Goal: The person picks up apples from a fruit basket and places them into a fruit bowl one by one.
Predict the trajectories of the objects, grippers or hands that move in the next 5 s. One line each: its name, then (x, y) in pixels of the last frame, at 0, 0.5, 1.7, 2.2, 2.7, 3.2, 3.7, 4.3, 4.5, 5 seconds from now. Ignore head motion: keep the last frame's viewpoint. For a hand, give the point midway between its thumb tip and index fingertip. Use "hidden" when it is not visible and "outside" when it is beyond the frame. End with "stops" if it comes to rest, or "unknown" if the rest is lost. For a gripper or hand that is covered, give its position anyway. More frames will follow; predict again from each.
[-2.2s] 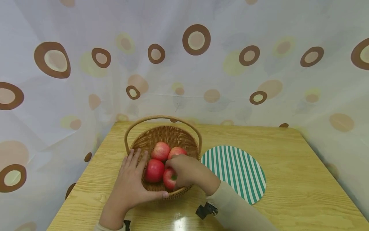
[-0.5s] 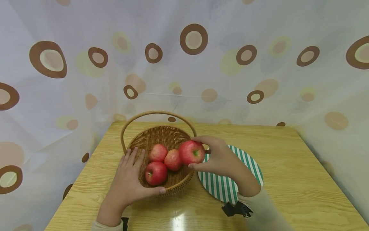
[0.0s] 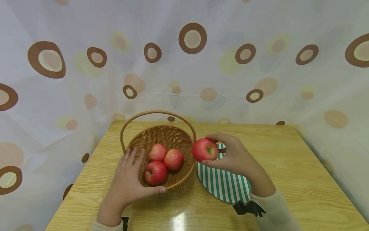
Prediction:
red apple: (205, 151) (211, 152) (232, 152) (237, 153) stops
right hand: (207, 149) (212, 150) (232, 148) (237, 147) (241, 148) stops

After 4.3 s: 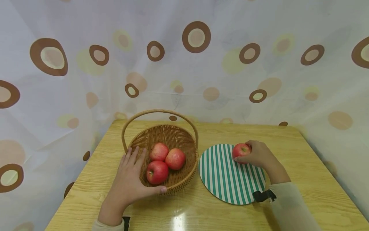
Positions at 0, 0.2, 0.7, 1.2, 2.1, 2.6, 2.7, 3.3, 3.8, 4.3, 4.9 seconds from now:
right hand: (242, 150) (242, 150) (242, 151) (242, 152) (241, 151) (239, 148) (239, 147) (233, 147) (226, 148) (218, 151) (208, 155)

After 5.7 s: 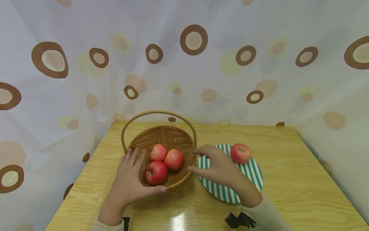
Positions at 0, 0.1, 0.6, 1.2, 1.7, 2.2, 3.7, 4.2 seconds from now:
right hand: (194, 160) (192, 160) (184, 161) (172, 163) (167, 164) (161, 166) (157, 169) (156, 168)

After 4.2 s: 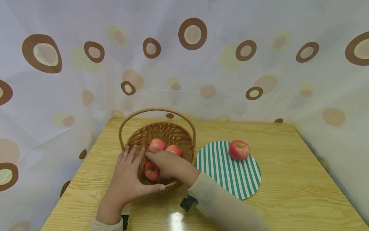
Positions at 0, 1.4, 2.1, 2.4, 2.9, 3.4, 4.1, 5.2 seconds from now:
red apple: (154, 170) (153, 171) (161, 160) (166, 155) (179, 150) (193, 145) (208, 142) (215, 146)
right hand: (154, 166) (155, 170) (165, 159) (170, 154) (183, 150) (197, 145) (211, 141) (217, 145)

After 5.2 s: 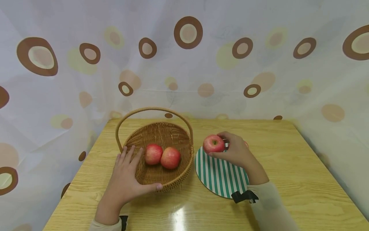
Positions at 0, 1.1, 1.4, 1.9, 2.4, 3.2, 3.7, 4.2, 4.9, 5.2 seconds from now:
right hand: (215, 144) (216, 147) (216, 147) (214, 147) (215, 147) (216, 144) (220, 141) (227, 135) (217, 137) (213, 139)

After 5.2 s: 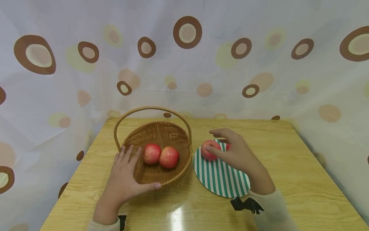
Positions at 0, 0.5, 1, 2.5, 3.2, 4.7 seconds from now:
right hand: (211, 139) (195, 143) (178, 152) (166, 155) (167, 154) (169, 161)

